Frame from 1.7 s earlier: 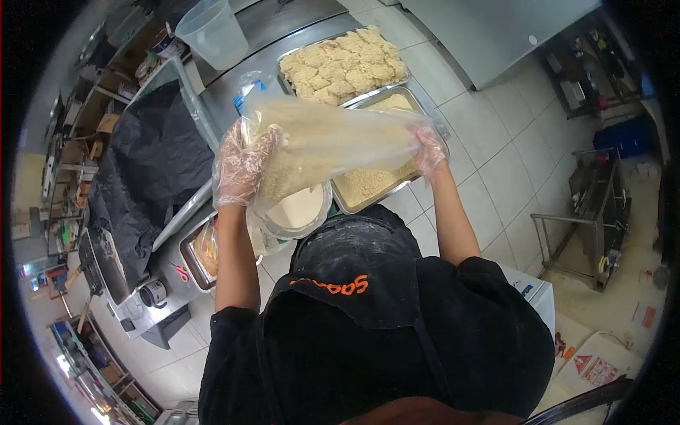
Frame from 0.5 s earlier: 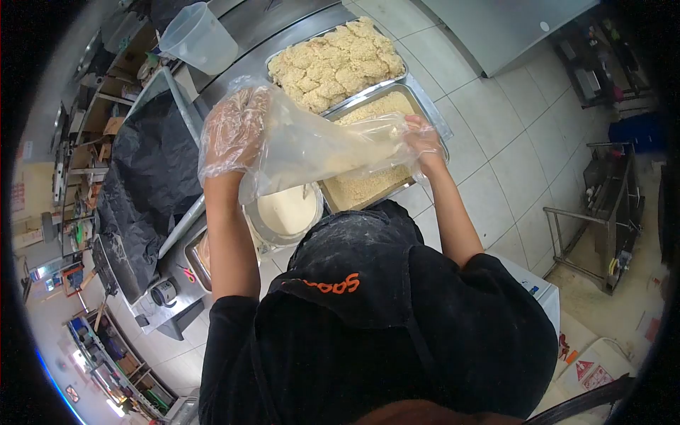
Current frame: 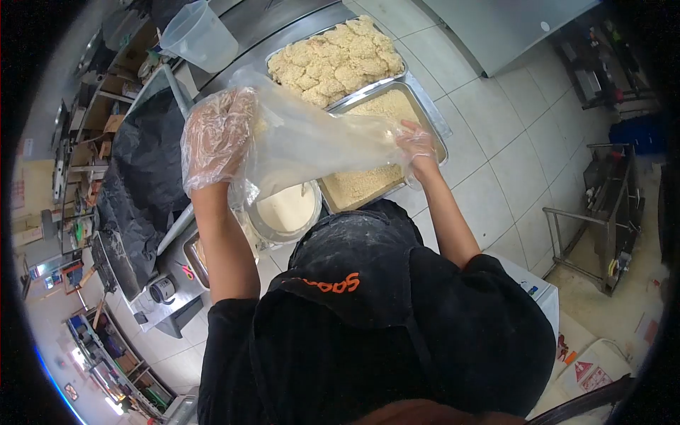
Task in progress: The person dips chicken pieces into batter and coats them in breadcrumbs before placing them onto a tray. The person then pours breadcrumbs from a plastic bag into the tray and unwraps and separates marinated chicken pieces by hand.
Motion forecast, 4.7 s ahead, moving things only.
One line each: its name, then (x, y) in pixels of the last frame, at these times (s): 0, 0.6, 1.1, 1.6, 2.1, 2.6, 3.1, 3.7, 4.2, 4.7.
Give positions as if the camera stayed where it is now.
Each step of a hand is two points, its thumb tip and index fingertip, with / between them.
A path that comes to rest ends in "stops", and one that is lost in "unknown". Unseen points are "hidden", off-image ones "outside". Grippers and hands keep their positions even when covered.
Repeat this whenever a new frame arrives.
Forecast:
large clear plastic breadcrumb bag: (313, 140) (355, 121) (352, 103) (357, 110) (318, 125) (314, 174) (322, 183) (324, 177) (316, 170) (320, 162)
left hand: (248, 99)/(242, 100) (332, 105)/(329, 87) (302, 150)/(286, 128) (314, 137)/(300, 133) (271, 145)/(252, 116) (257, 195)/(238, 172) (264, 201)/(257, 190) (270, 206)/(265, 196) (266, 209)/(263, 200) (262, 213)/(262, 204)
right hand: (401, 135)/(406, 121) (401, 80)/(400, 55) (389, 52)/(384, 43) (400, 49)/(395, 36) (387, 166)/(392, 180) (407, 149)/(412, 152) (395, 152)/(398, 155) (396, 152)/(395, 145) (400, 134)/(401, 126) (402, 126)/(402, 106)

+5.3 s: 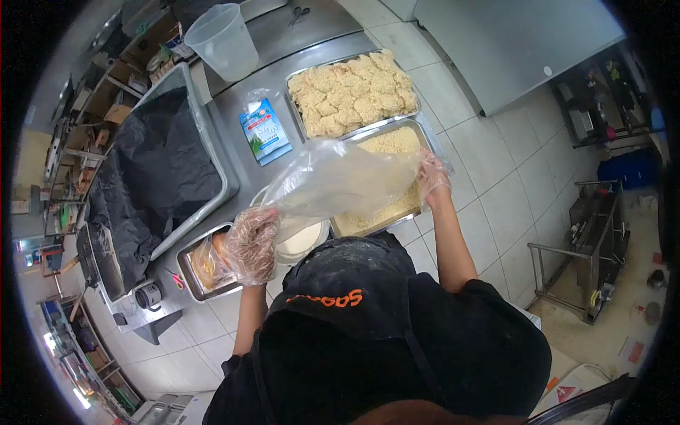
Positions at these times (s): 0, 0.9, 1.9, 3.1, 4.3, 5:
large clear plastic breadcrumb bag: (340, 181) (325, 174) (244, 95) (250, 94) stops
steel tray of breadcrumbs: (380, 178) (380, 178) (380, 178) (389, 180) (365, 181) (365, 181)
plastic bag of marinated chicken: (223, 251) (223, 251) (223, 251) (223, 251) (231, 250) (200, 269)
small crumpled empty plastic bag: hidden hidden hidden hidden (248, 265) (234, 286)
left hand: (276, 227)/(273, 215) (248, 175)/(252, 159) (252, 257)/(245, 242) (263, 259)/(254, 252) (227, 267)/(209, 252) (228, 293)/(218, 284)
right hand: (421, 163)/(422, 152) (429, 152)/(428, 149) (286, 78)/(278, 70) (447, 161)/(449, 154) (266, 252)/(246, 241) (189, 259)/(182, 259)

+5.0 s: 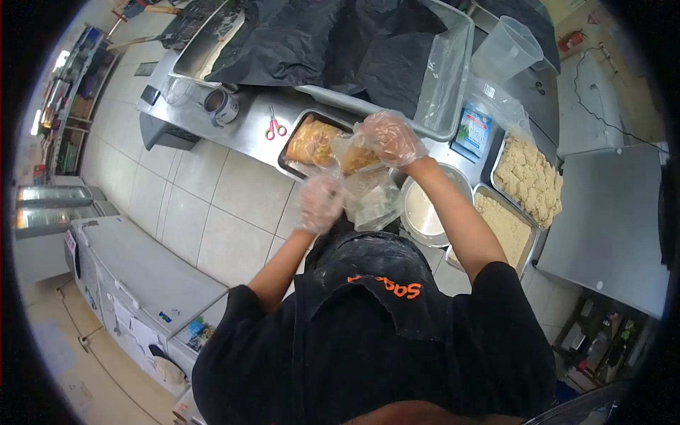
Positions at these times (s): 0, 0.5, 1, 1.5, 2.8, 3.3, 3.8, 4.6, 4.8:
plastic bag of marinated chicken: (359, 155) (366, 115) (361, 168) (374, 158) (367, 167) (361, 171) (360, 169) (348, 168) (332, 165)
small crumpled empty plastic bag: (372, 202) (364, 172) hidden hidden hidden hidden hidden (358, 198) (358, 198)
left hand: (344, 197)/(346, 181) (357, 171)/(357, 163) (353, 159)/(346, 150) (385, 176)/(378, 155) (373, 160)/(358, 146) (357, 166)/(345, 150) (353, 167)/(344, 152) (339, 168)/(336, 146) (337, 162)/(328, 141)
right hand: (372, 139)/(365, 131) (394, 121)/(383, 104) (376, 167)/(374, 167) (380, 170)/(386, 163) (525, 257)/(526, 252) (532, 247)/(529, 245) (527, 228)/(523, 225) (364, 167)/(357, 151) (365, 169)/(352, 152)

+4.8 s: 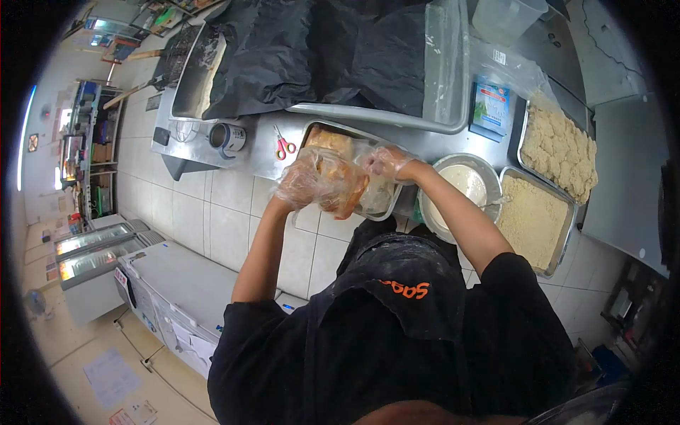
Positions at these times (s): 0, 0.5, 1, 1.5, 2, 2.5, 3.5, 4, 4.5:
plastic bag of marinated chicken: (340, 183) (345, 172) (331, 168) (347, 181) (337, 178) (331, 165) (334, 165) (319, 162) (317, 162)
marinated raw chicken piece: hidden hidden (265, 153) (342, 160) (342, 166) (338, 165) (344, 166) (355, 175) (359, 170)
left hand: (342, 184)/(330, 161) (334, 164)/(329, 147) (280, 165)/(271, 133) (346, 162)/(338, 149) (346, 176)/(336, 153) (342, 175)/(330, 155) (345, 182)/(344, 164) (341, 172)/(332, 151) (365, 185)/(360, 170)
right hand: (378, 177)/(361, 161) (372, 174)/(364, 158) (378, 162)/(379, 160) (355, 184)/(356, 158) (340, 184)/(353, 163) (348, 171)/(345, 158) (359, 179)/(358, 168) (360, 179)/(362, 152) (362, 184)/(364, 165)

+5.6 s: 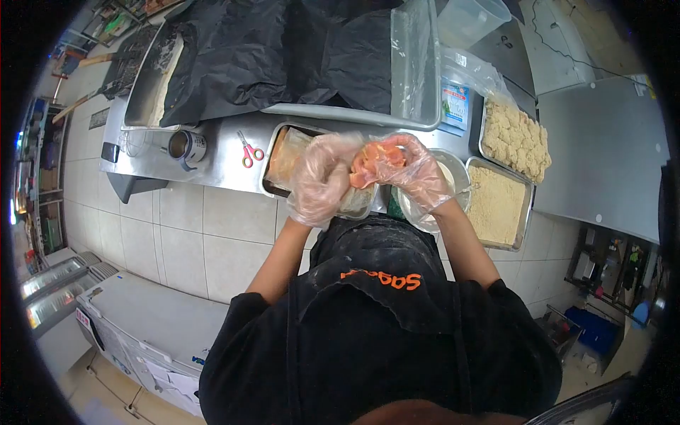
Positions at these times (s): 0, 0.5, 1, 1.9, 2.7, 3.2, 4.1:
marinated raw chicken piece: (377, 163) (381, 156) (387, 155) (386, 166) (407, 161) (407, 160) (401, 153)
left hand: (361, 178)/(365, 162) (385, 169)/(374, 146) (376, 157)/(372, 141) (381, 159)/(384, 146) (400, 184)/(402, 152) (398, 181)/(394, 150) (392, 171)/(412, 133)
right hand: (378, 173)/(381, 143) (392, 161)/(389, 147) (401, 160)/(401, 145) (409, 177)/(403, 159) (435, 179)/(425, 136) (417, 168)/(408, 146) (416, 150)/(406, 119)

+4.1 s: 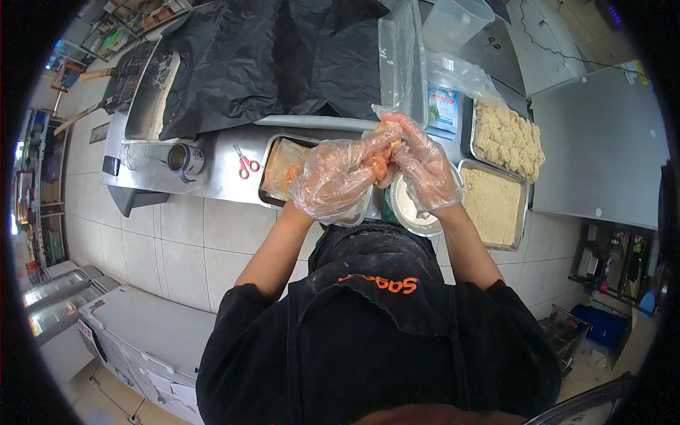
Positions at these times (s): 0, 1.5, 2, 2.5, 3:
left hand: (376, 173)/(392, 134) (381, 157)/(381, 128) (381, 147)/(377, 132) (380, 172)/(379, 152) (367, 162)/(365, 148)
right hand: (397, 150)/(386, 121) (379, 164)/(381, 121) (389, 161)/(386, 135) (378, 162)/(378, 155) (376, 163)/(375, 146)

